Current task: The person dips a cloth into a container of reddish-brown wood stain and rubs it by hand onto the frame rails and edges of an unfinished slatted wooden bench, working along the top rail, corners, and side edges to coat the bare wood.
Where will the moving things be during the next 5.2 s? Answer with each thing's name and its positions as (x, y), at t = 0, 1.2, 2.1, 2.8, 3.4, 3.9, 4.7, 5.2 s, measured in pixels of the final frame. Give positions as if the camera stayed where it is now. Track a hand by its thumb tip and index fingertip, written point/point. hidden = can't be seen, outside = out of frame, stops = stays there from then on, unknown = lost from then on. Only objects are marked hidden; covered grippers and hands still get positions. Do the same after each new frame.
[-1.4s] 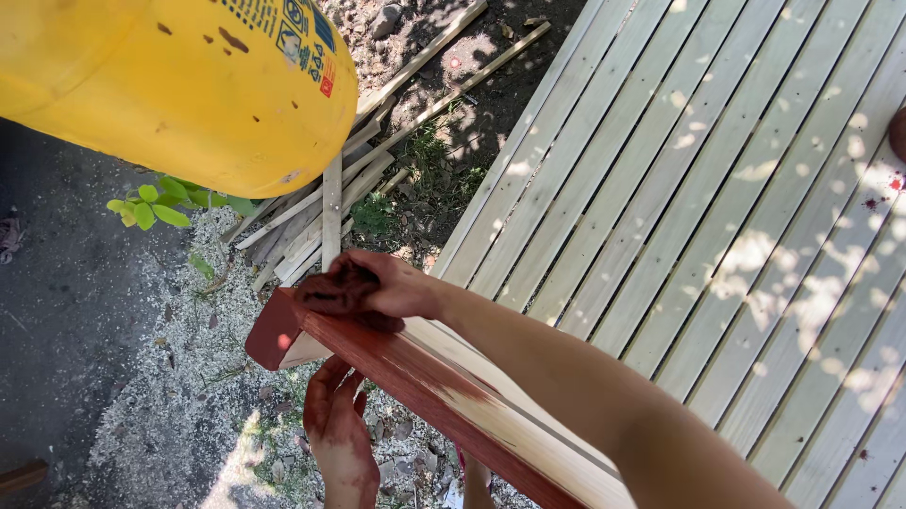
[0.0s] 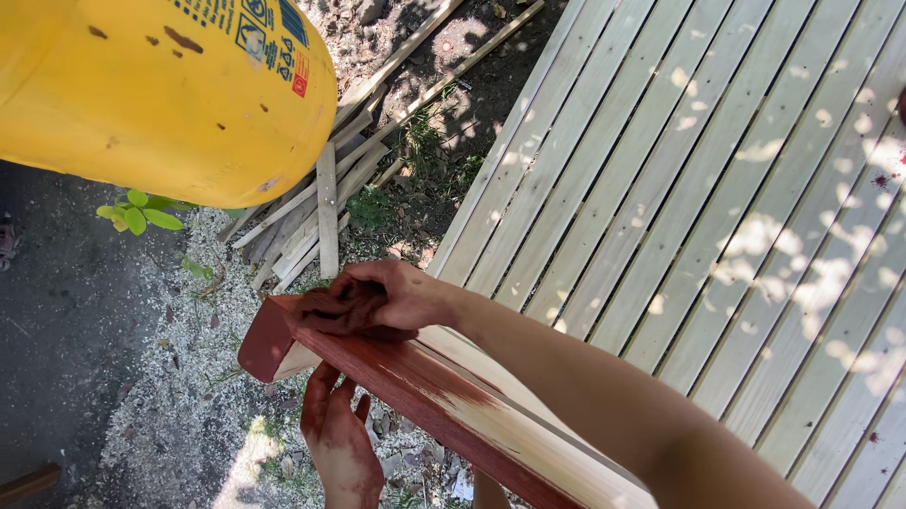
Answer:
reddish-brown stained cloth: (347, 310) (506, 416) (306, 274) (716, 493) outside outside outside outside
left hand: (343, 382)/(337, 354) (353, 395)/(350, 364) (351, 464)/(345, 426) outside/(500, 470) outside outside outside outside
right hand: (357, 326)/(331, 297) (535, 451)/(504, 414) (343, 293)/(297, 264) outside/(708, 489) outside outside outside outside

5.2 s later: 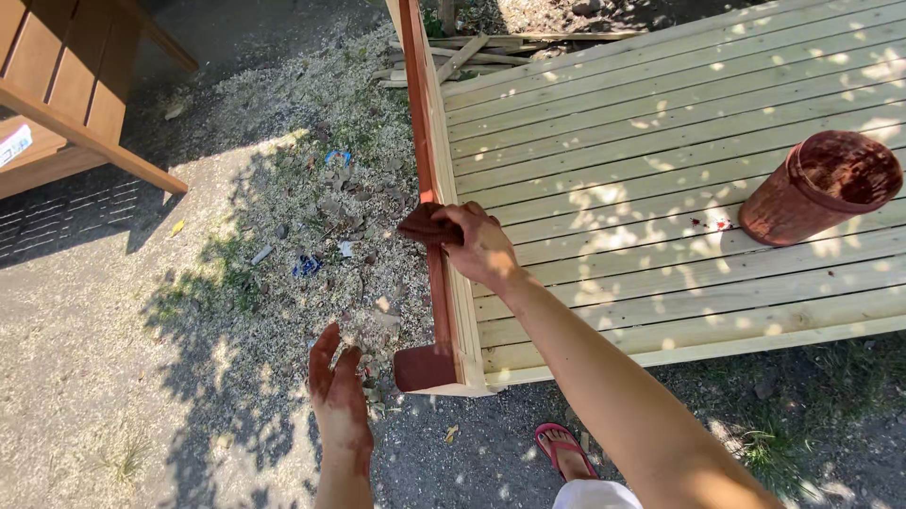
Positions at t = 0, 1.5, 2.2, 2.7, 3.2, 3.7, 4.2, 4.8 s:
reddish-brown stained cloth: (429, 226) (469, 374) (439, 332) (456, 368) (436, 236) (457, 378) (441, 227) (449, 378)
left hand: (355, 352)/(333, 326) (368, 420)/(350, 399) (366, 440)/(342, 416) (370, 426)/(351, 403) (349, 444)/(330, 422) (357, 428)/(341, 406) (329, 443)/(313, 425) (366, 424)/(347, 401)
right hand: (444, 243)/(434, 216) (459, 366)/(461, 367) (458, 307)/(454, 305) (436, 384)/(451, 354) (433, 207)/(443, 212) (444, 372)/(452, 357) (438, 203)/(449, 201) (442, 378)/(449, 358)

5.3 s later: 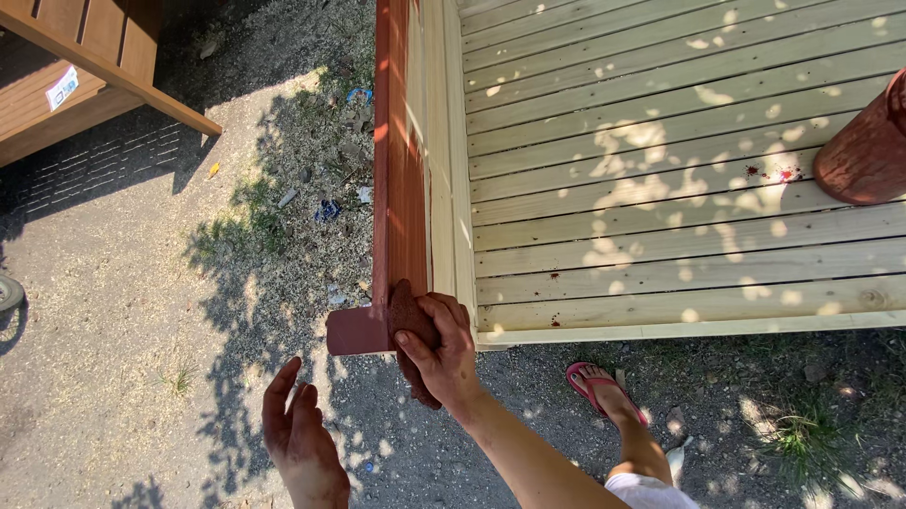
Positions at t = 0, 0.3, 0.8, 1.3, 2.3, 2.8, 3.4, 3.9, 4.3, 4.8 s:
reddish-brown stained cloth: (412, 336) (429, 294) (411, 279) (410, 112) (401, 302) (405, 203) (416, 24) outside outside (421, 116)
left hand: (309, 390)/(294, 358) (278, 383)/(265, 351) (304, 318)/(298, 286) (347, 186)/(341, 171) (334, 286)/(339, 248) (331, 240)/(319, 219) (371, 64)/(344, 55) (348, 91)/(329, 81) (331, 92)/(312, 88) (353, 50)/(331, 48)
right hand: (394, 332)/(409, 306) (421, 278)/(431, 261) (401, 284)/(413, 254) (399, 113)/(409, 89) (387, 325)/(400, 293) (395, 206)/(408, 185) (408, 14)/outside outside outside (403, 103)/(408, 84)

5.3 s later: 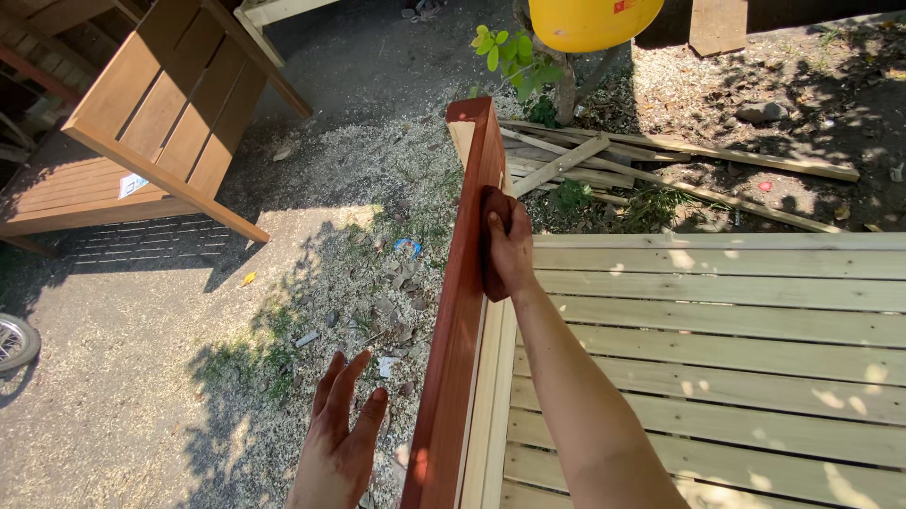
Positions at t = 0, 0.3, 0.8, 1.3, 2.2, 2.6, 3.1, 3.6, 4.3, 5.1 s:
reddish-brown stained cloth: (494, 238) (499, 208) (464, 376) outside outside outside outside outside outside outside
left hand: (380, 387)/(366, 350) (337, 405)/(328, 370) (345, 481)/(354, 436) outside outside outside outside outside outside outside
right hand: (494, 210)/(507, 192) (496, 191)/(500, 173) (457, 377)/(465, 343) outside outside outside outside outside outside outside

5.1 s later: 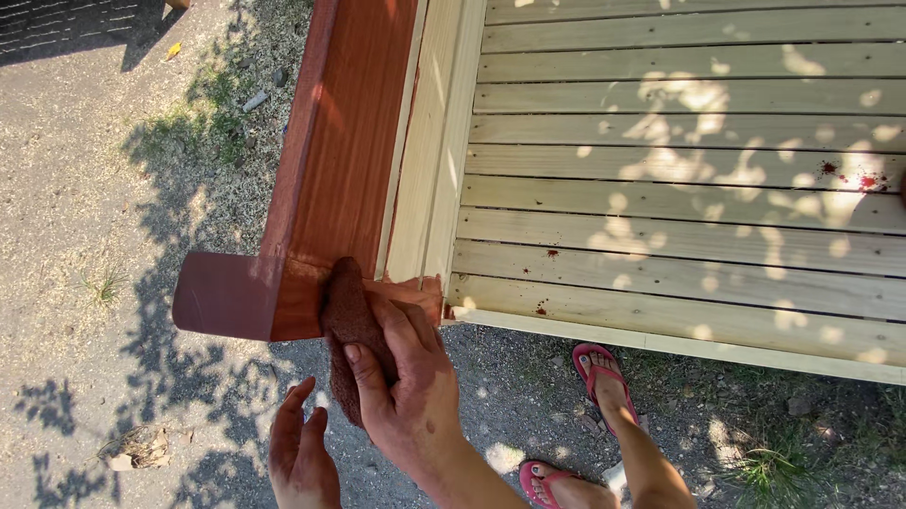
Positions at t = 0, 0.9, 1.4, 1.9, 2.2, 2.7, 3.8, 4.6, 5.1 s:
reddish-brown stained cloth: (351, 336) (451, 338) (408, 263) (455, 74) (454, 61) (389, 292) (428, 221) (395, 231) (433, 75)
left hand: (319, 414)/(311, 381) (374, 410)/(368, 377) (340, 410)/(324, 388) (371, 419)/(350, 410) (419, 397)/(399, 390) (453, 392)/(418, 361) (436, 376)/(422, 353) (403, 416)/(395, 400) (459, 281)/(454, 256)
right hand: (356, 341)/(372, 294) (453, 306)/(451, 298) (420, 281)/(415, 239) (461, 61)/(463, 28) (455, 59)/(458, 24) (395, 300)/(395, 268) (430, 230)/(441, 191) (389, 268)/(399, 229) (430, 87)/(441, 40)

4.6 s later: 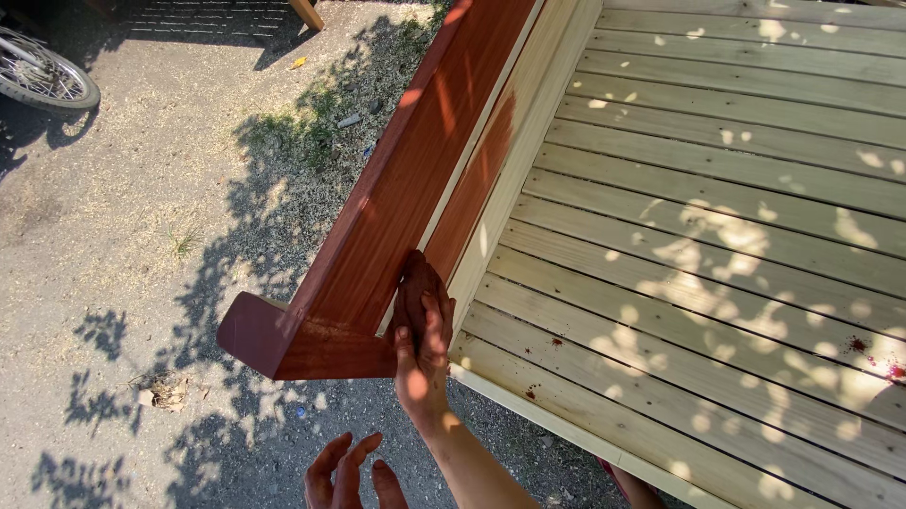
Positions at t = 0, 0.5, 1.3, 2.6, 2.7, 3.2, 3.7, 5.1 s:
reddish-brown stained cloth: (416, 297) (489, 170) (572, 19) (530, 101) (550, 53) (558, 35) (456, 232) (534, 407)
left hand: (375, 462)/(374, 444) (459, 357)/(461, 332) (521, 290)/(525, 270) (487, 257)/(492, 234) (495, 263)/(501, 238) (494, 285)/(500, 265) (457, 340)/(458, 322) (429, 416)/(511, 399)
right hand: (402, 328)/(420, 297) (484, 179)/(503, 144) (567, 25)/outside (525, 92)/(543, 89) (546, 48)/(563, 44) (555, 27)/(564, 29) (438, 237)/(465, 227) (667, 449)/(611, 381)

